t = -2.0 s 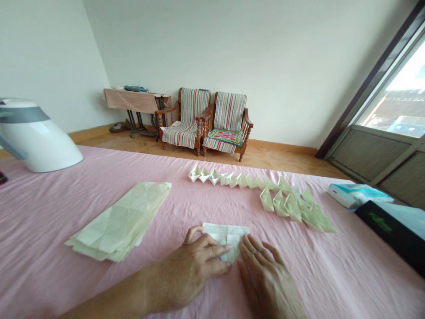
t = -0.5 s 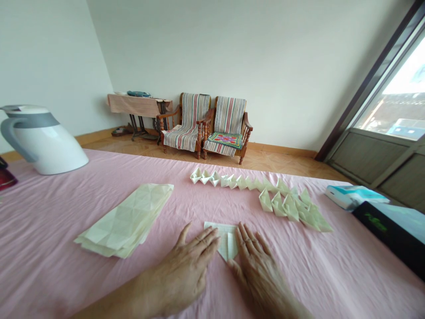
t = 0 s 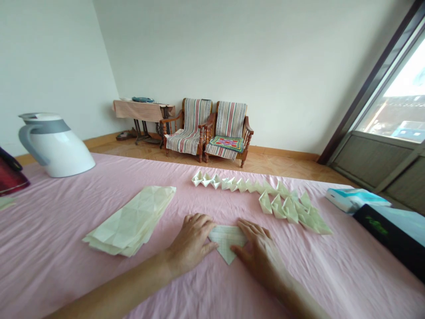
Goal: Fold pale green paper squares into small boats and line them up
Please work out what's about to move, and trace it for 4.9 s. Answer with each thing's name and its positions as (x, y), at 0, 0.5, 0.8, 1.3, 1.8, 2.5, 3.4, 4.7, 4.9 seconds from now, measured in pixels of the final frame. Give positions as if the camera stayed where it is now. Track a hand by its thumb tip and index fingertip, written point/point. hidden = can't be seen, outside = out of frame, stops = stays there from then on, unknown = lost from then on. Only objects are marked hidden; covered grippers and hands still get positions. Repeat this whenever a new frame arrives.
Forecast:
left hand: (218, 243)/(220, 230) (219, 240)/(224, 226) (218, 239)/(221, 228) (218, 242)/(222, 230) (214, 234)/(216, 236) (218, 233)/(222, 237) (215, 233)/(223, 237) (203, 244)/(213, 247) (212, 244)/(229, 240)
right hand: (236, 245)/(236, 224) (242, 242)/(237, 222) (244, 243)/(240, 231) (244, 243)/(235, 227) (242, 242)/(235, 229) (240, 237)/(233, 237) (242, 237)/(236, 237) (251, 238)/(243, 245) (256, 237)/(242, 234)

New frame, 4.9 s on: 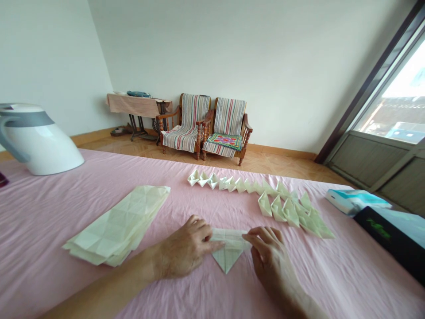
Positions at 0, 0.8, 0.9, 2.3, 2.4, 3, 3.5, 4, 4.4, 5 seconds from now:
pale green folded paper: (226, 247) (223, 246) (224, 247) (224, 246) (225, 246) (229, 239) (225, 244) stops
left hand: (208, 251)/(226, 246) (199, 247)/(205, 253) (198, 247)/(204, 253) (205, 235)/(206, 234) (205, 235)/(205, 236) (208, 233)/(217, 242) (215, 248)/(214, 251) (206, 246)/(206, 253) (206, 247)/(199, 249) (208, 243)/(198, 246)
right hand: (255, 243)/(241, 240) (235, 253)/(230, 249) (237, 252)/(232, 249) (246, 244)/(242, 229) (247, 245)/(242, 227) (252, 243)/(246, 248) (243, 259)/(229, 250) (242, 253)/(241, 262) (250, 251)/(252, 262) (248, 247)/(252, 257)

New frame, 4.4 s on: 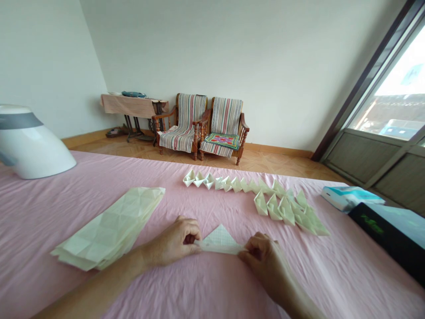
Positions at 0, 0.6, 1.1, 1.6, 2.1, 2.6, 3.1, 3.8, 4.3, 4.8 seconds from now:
left hand: (201, 248)/(194, 250) (203, 244)/(193, 247) (198, 243)/(193, 245) (209, 253)/(221, 255) (211, 253)/(228, 249) (214, 256)/(220, 256) (207, 255)/(214, 257) (198, 254)/(194, 266) (188, 252)/(194, 262) (191, 253)/(192, 264)
right hand: (245, 251)/(247, 262) (244, 247)/(247, 257) (245, 248)/(248, 257) (245, 248)/(247, 257) (247, 253)/(235, 251) (243, 269)/(232, 269) (221, 279)/(218, 249) (237, 270)/(237, 260) (217, 273)/(213, 243) (218, 270)/(220, 253)

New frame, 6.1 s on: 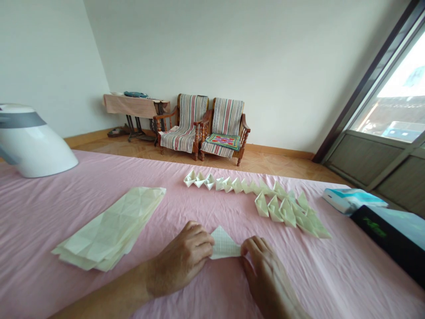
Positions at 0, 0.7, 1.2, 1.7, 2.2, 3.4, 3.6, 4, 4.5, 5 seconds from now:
pale green folded paper: (223, 245) (225, 249) stops
left hand: (211, 254)/(212, 264) (211, 265)/(228, 259) (213, 263)/(227, 259) (214, 269)/(230, 263) (212, 269)/(229, 262) (211, 265)/(240, 254) (211, 263)/(240, 251) (212, 263)/(240, 251) (209, 263)/(233, 253) (211, 265)/(225, 264)
right hand: (249, 258)/(242, 262) (245, 258)/(248, 253) (245, 258)/(244, 258) (252, 260)/(241, 253) (247, 257)/(239, 255) (247, 259)/(238, 248) (247, 260)/(236, 248) (248, 263)/(235, 248) (243, 268)/(232, 249) (240, 273)/(234, 259)

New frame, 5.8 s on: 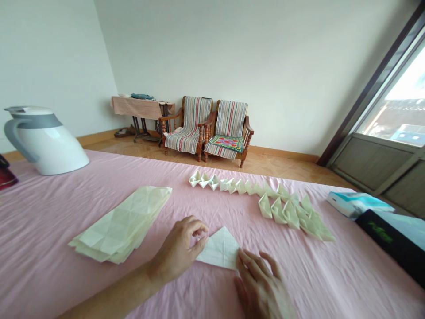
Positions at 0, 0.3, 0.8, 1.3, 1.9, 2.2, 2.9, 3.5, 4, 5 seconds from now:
left hand: (203, 238)/(207, 238) (200, 248)/(200, 236) (196, 254)/(196, 244) (196, 258)/(204, 248) (197, 255)/(210, 247) (198, 258)/(211, 256) (209, 259)/(209, 266) (206, 255)/(203, 268) (205, 248)/(205, 261) (198, 253)/(205, 254)
right hand: (241, 273)/(234, 259) (242, 274)/(234, 257) (242, 274)/(234, 257) (243, 273)/(232, 256) (243, 273)/(232, 257) (243, 272)/(233, 257) (242, 273)/(237, 254) (244, 264)/(234, 256) (248, 260)/(242, 265) (248, 263)/(243, 271)

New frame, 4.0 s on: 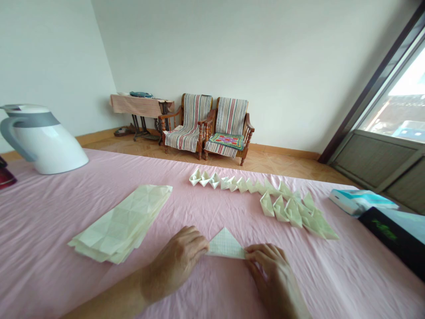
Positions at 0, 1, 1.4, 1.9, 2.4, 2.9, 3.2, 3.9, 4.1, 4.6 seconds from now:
left hand: (206, 247)/(206, 261) (199, 252)/(206, 253) (199, 252)/(205, 253) (200, 252)/(206, 251) (199, 250)/(208, 242) (198, 247)/(208, 235) (206, 250)/(216, 256) (207, 256)/(209, 264) (207, 255)/(209, 263) (204, 233)/(202, 244)
right hand: (250, 258)/(244, 264) (249, 262)/(245, 270) (251, 261)/(248, 269) (249, 263)/(248, 270) (247, 253)/(247, 262) (252, 255)/(249, 246) (252, 261)/(234, 246) (241, 272)/(238, 254) (240, 267)/(236, 251) (243, 251)/(235, 255)

